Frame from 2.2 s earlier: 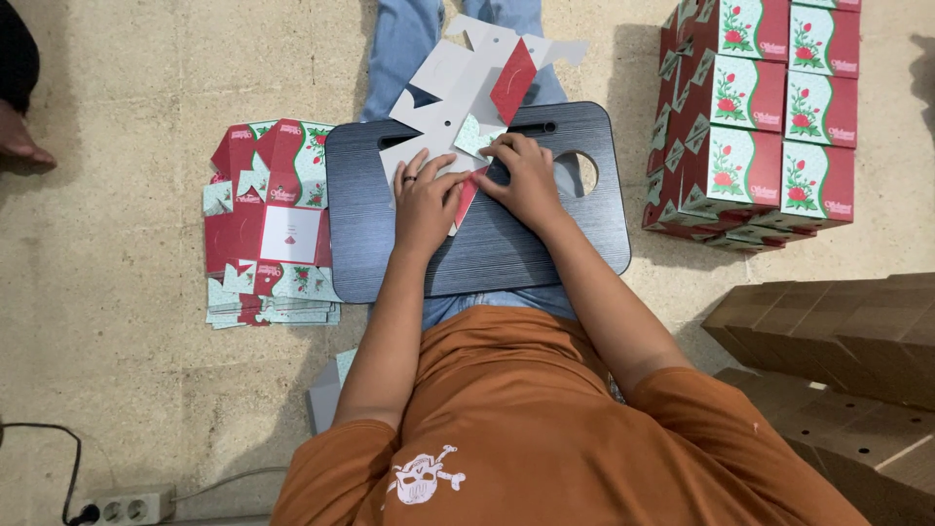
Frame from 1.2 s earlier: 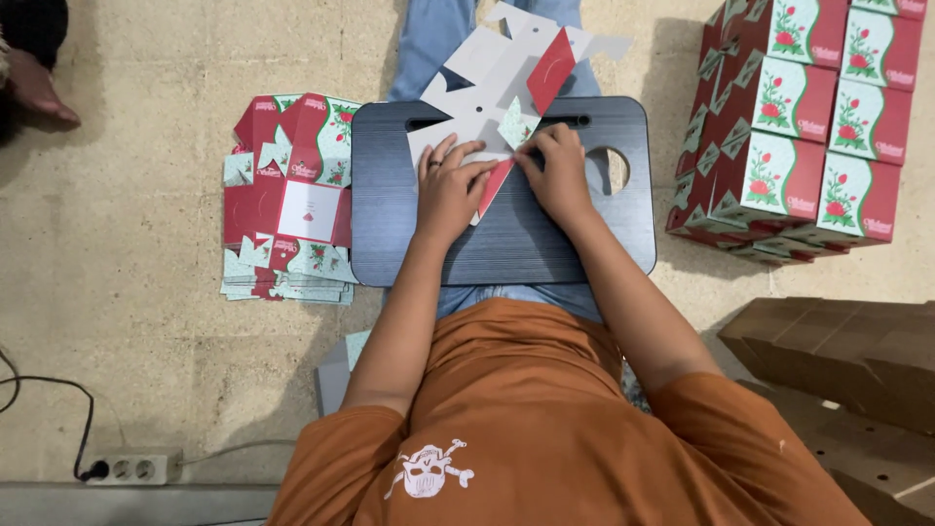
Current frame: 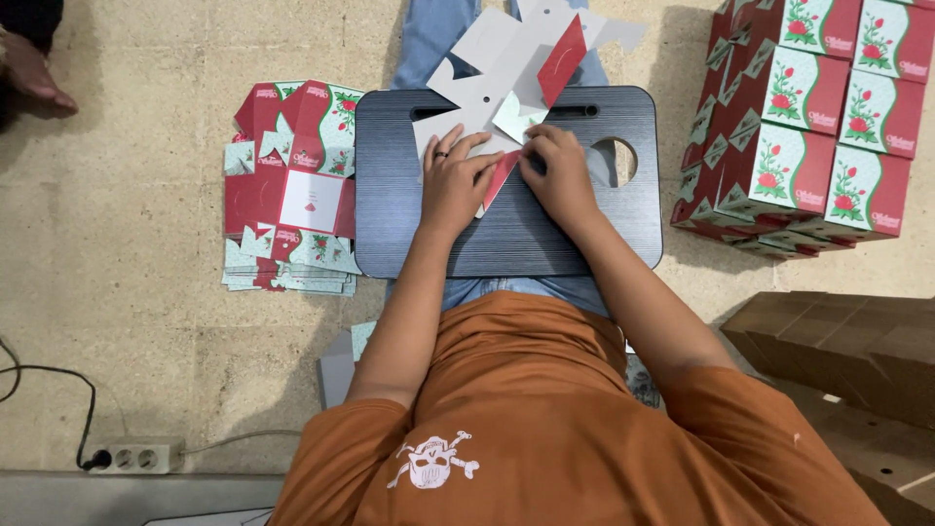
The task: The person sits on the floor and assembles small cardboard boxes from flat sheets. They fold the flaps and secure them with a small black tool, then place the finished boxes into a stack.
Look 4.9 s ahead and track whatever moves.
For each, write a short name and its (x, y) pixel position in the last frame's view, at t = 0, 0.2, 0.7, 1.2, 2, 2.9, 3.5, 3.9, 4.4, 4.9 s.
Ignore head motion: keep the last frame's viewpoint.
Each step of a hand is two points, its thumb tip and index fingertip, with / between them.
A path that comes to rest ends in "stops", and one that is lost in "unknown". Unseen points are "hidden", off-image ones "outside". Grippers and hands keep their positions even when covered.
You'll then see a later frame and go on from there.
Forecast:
red and white die-cut cardboard box sheet: (504, 92) (504, 91) (504, 91) (506, 87) (505, 89) (434, 158) (421, 166) (408, 167) stops
left hand: (493, 167)/(505, 155) (494, 166)/(506, 155) (495, 168)/(505, 155) (496, 165)/(503, 155) (492, 164)/(503, 151) (547, 192)/(501, 154) (523, 164)/(489, 137) (532, 169)/(532, 132) (530, 161)/(524, 132) (519, 161)/(526, 131)
right hand: (522, 158)/(524, 157) (524, 146)/(527, 143) (513, 163)/(518, 162) (496, 196)/(501, 187) (490, 213)/(494, 171) (538, 119)/(537, 96) (542, 137)/(538, 127) (527, 146)/(531, 141) (532, 137)/(539, 133) (532, 152)/(535, 154)

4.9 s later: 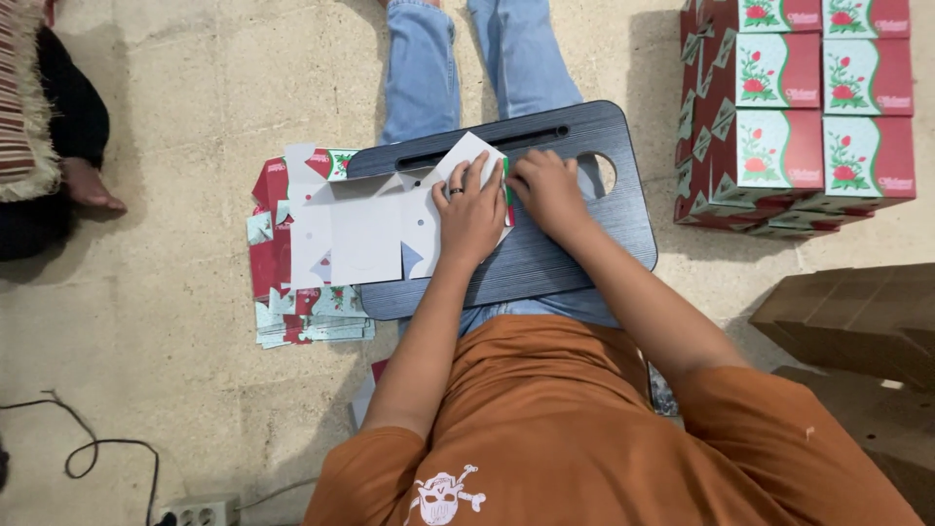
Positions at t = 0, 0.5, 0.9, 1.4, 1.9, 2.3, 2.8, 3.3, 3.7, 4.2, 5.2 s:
red and white die-cut cardboard box sheet: (400, 219) (399, 210) (402, 216) (414, 220) (422, 233) (419, 233) (416, 231) (417, 225) stops
left hand: (499, 192)/(501, 163) (503, 187)/(505, 156) (503, 189)/(506, 160) (507, 177)/(504, 148) (526, 245)/(511, 179) (500, 190)/(503, 160) (490, 183)/(499, 169) (489, 186)/(495, 173) (488, 186)/(488, 178) stops
right hand: (512, 181)/(515, 183) (516, 183)/(520, 181) (514, 168)/(519, 170) (522, 217)/(523, 207) (528, 161)/(525, 141) (544, 139)/(539, 134) (536, 146)/(537, 139) (505, 193)/(509, 190) (490, 206)/(490, 200) stops

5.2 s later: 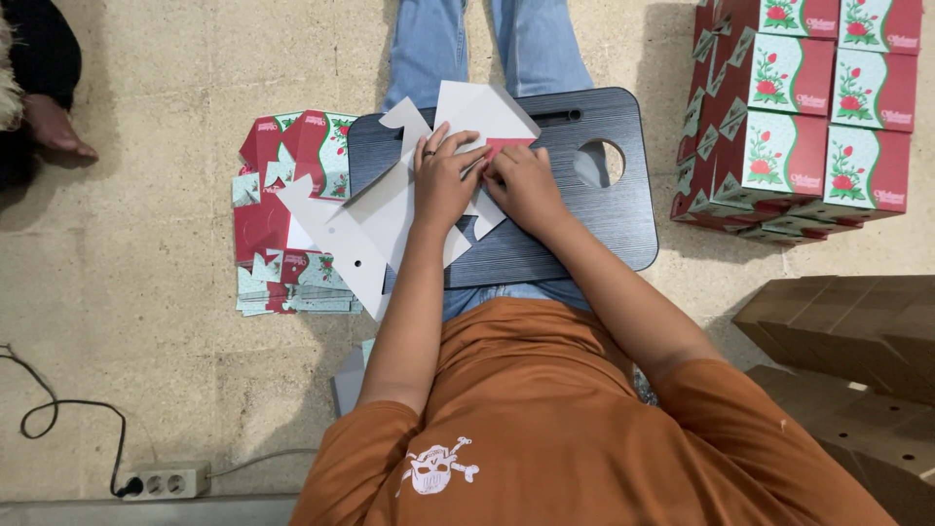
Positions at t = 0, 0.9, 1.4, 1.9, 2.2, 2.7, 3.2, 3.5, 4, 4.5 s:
red and white die-cut cardboard box sheet: (412, 190) (416, 184) (435, 169) stops
left hand: (486, 162)/(491, 148) (494, 156)/(499, 143) (491, 154)/(495, 147) (522, 191)/(516, 148) (478, 161)/(482, 132) (477, 161)/(486, 148) stops
right hand: (490, 180)/(493, 177) (526, 154)/(523, 118) (540, 146)/(546, 136) (568, 136)/(558, 129) (563, 141)/(545, 143) (509, 157)/(515, 157) (483, 185)/(509, 157) (489, 177)/(507, 152) (492, 179)/(504, 151) (503, 169)/(510, 144)

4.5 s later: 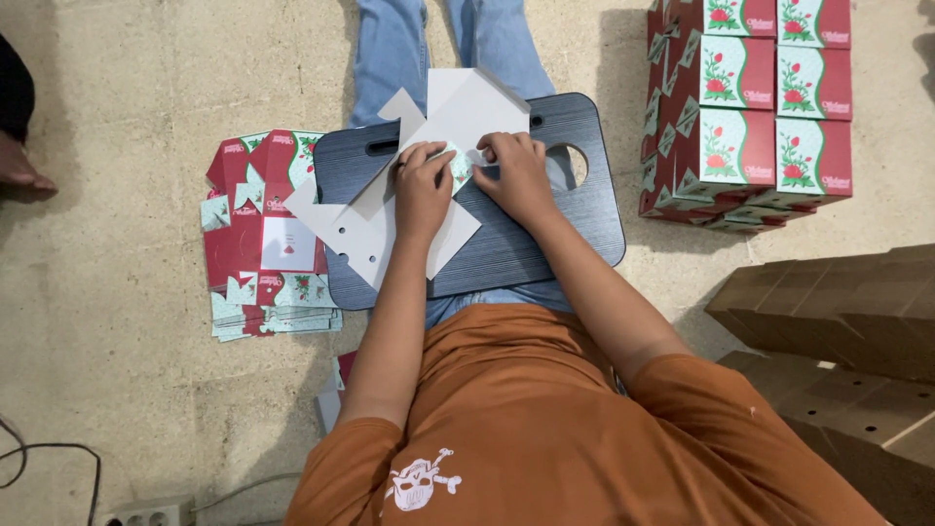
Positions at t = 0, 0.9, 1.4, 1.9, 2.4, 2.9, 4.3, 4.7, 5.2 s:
red and white die-cut cardboard box sheet: (413, 175) (411, 176) (410, 176) (418, 163) (436, 150) (450, 132) stops
left hand: (447, 166)/(455, 154) (443, 161)/(450, 143) (444, 160)/(452, 142) (317, 187)/(280, 161) (369, 185)/(338, 157) (415, 180)/(380, 143) (482, 217)/(456, 169) (481, 218)/(465, 161) (456, 197)/(452, 166)
right hand: (476, 173)/(480, 149) (459, 187)/(470, 146) (466, 178)/(474, 157) (472, 161)/(484, 147) (499, 140)/(499, 137) (536, 134)/(542, 109) (497, 140)/(500, 129) (501, 139)/(499, 140) (495, 143)/(493, 142)

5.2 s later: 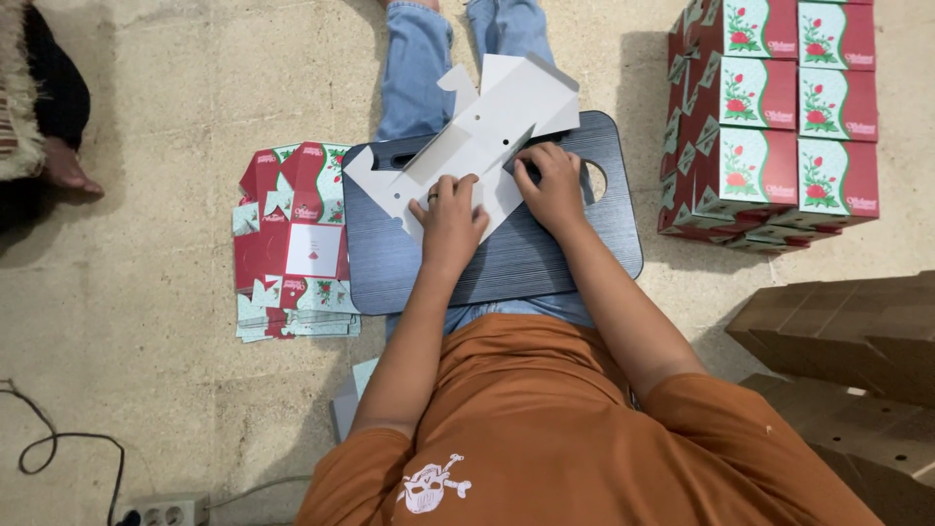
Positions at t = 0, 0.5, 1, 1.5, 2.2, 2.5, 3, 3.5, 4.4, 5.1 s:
left hand: (477, 212)/(474, 182) (481, 195)/(473, 175) (458, 188)/(458, 161) (459, 193)/(456, 179) (457, 191)/(457, 180) (458, 191)/(457, 178) (455, 192)/(454, 178) (456, 191)/(455, 178) (458, 192)/(462, 182) (462, 195)/(460, 182)
right hand: (517, 161)/(515, 160) (504, 171)/(518, 169) (502, 174)/(509, 129) (482, 184)/(476, 171) (469, 218)/(476, 215) (489, 182)/(493, 183) (468, 206)/(474, 205) (461, 218)/(467, 218) (490, 172)/(494, 174) (495, 159)/(497, 147)

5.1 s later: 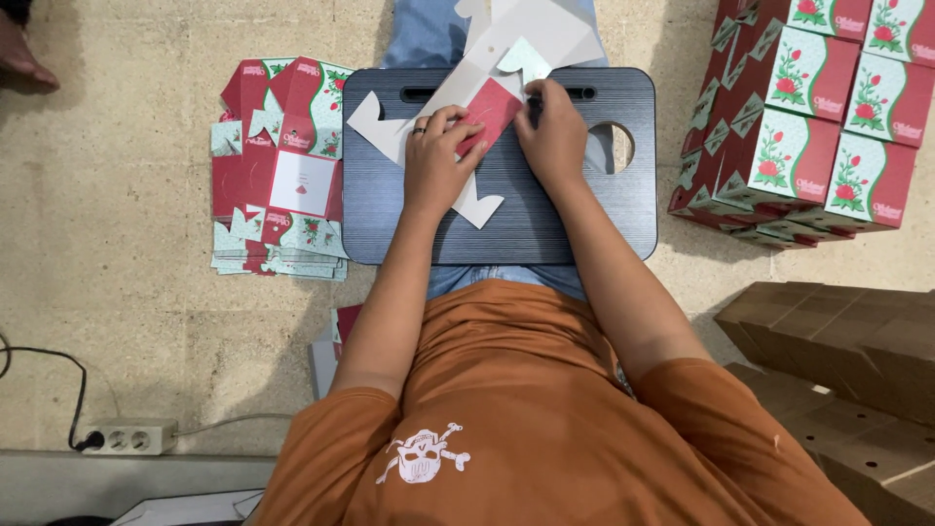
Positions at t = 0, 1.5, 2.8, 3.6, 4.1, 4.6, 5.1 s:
red and white die-cut cardboard box sheet: (478, 96) (477, 98) (479, 101) (478, 101) (477, 102) (480, 99) (443, 104)
left hand: (482, 143)/(481, 128) (480, 143)/(484, 133) (485, 146)/(486, 133) (482, 145)/(486, 134) (464, 140)/(481, 127) (465, 136)/(475, 119) (469, 159)/(440, 111)
right hand: (523, 106)/(528, 93) (524, 110)/(527, 75) (531, 107)/(529, 74) (528, 110)/(524, 78) (490, 152)/(491, 103) (475, 181)/(477, 119) (496, 139)/(496, 116)

